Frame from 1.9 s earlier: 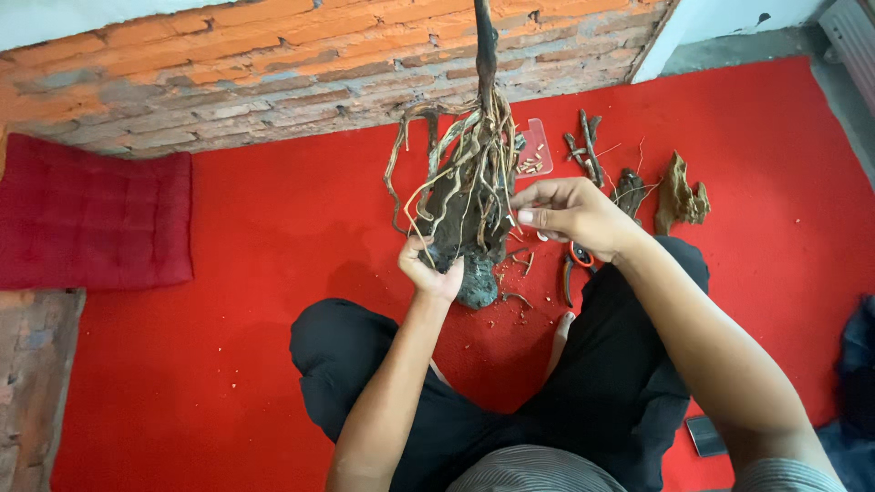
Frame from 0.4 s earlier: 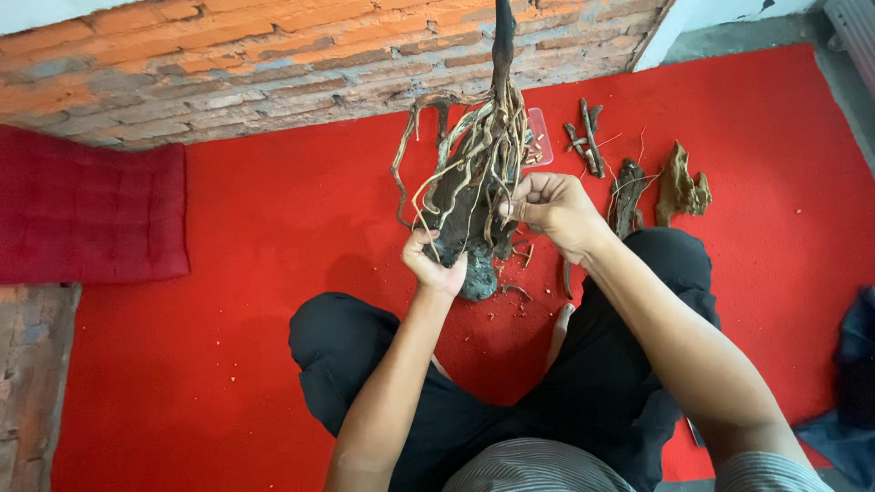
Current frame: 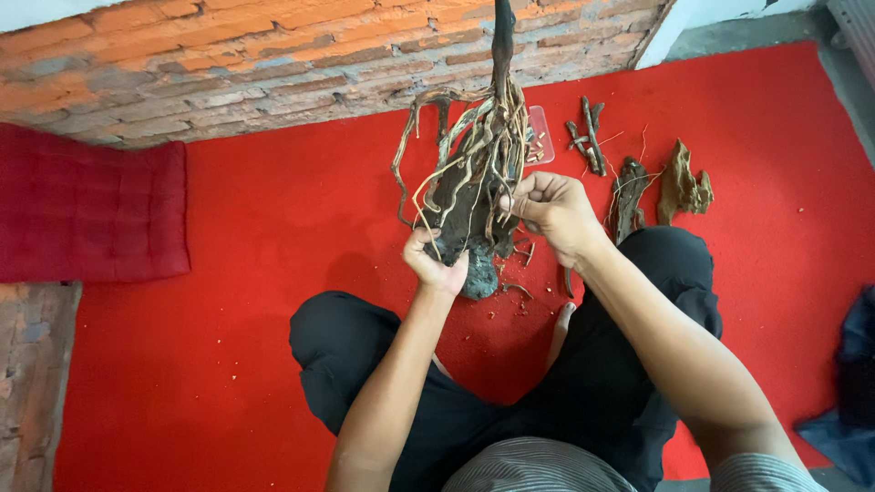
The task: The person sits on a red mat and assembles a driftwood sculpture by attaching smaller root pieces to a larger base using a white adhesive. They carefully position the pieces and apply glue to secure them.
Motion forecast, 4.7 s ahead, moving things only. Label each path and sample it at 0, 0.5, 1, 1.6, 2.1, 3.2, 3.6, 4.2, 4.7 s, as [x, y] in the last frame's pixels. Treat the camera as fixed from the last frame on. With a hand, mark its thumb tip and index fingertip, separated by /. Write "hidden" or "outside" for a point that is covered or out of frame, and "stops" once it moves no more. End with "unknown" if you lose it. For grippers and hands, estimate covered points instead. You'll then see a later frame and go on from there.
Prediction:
left hand: [435, 233]/[437, 208] [435, 231]/[436, 206] [426, 223]/[432, 192] [419, 232]/[425, 205] [422, 230]/[432, 199] [422, 232]/[429, 201] [424, 227]/[429, 195] [426, 226]/[433, 190] [430, 229]/[432, 200]

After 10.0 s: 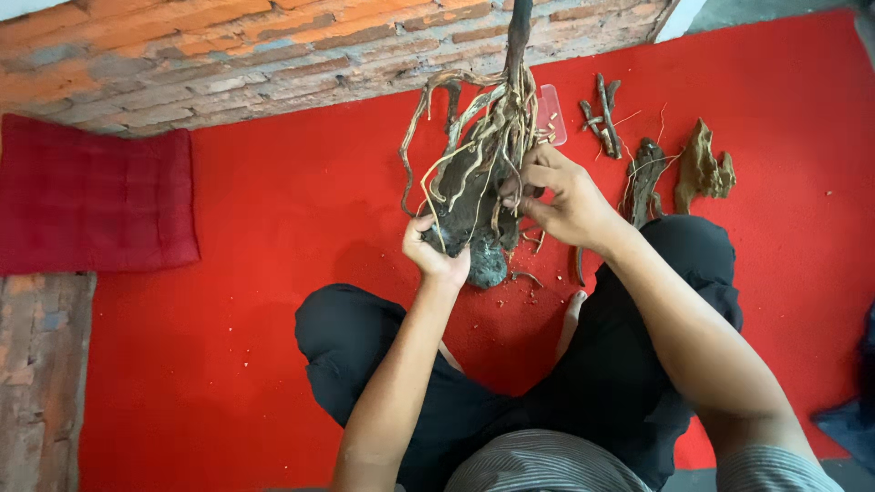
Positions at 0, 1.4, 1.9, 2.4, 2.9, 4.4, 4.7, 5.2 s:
right hand: [505, 201]/[509, 193] [520, 206]/[517, 181] [506, 198]/[513, 178] [502, 199]/[518, 179] [506, 187]/[523, 171] [496, 189]/[514, 171] stops

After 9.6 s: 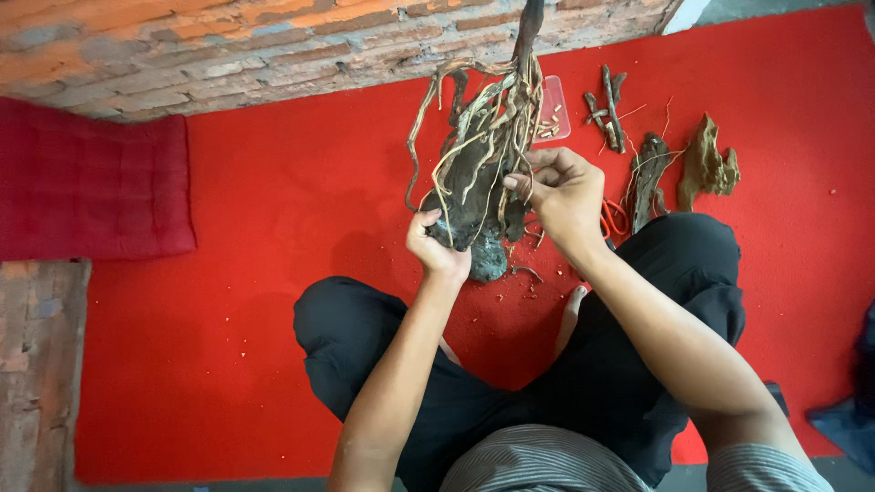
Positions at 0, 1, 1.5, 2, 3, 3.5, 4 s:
driftwood sculpture with tangled roots: [485, 153] [474, 150] [474, 154] [485, 143] [527, 125] [522, 126] [515, 128]
left hand: [438, 214]/[438, 195] [425, 208]/[443, 182] [424, 209]/[453, 177] [425, 200]/[455, 172] [478, 186]/[467, 188] [472, 184]/[470, 186] [467, 187]/[469, 187]
right hand: [505, 179]/[525, 159] [521, 177]/[549, 124] [503, 207]/[506, 166] [502, 202]/[510, 169] [522, 190]/[535, 163] stops

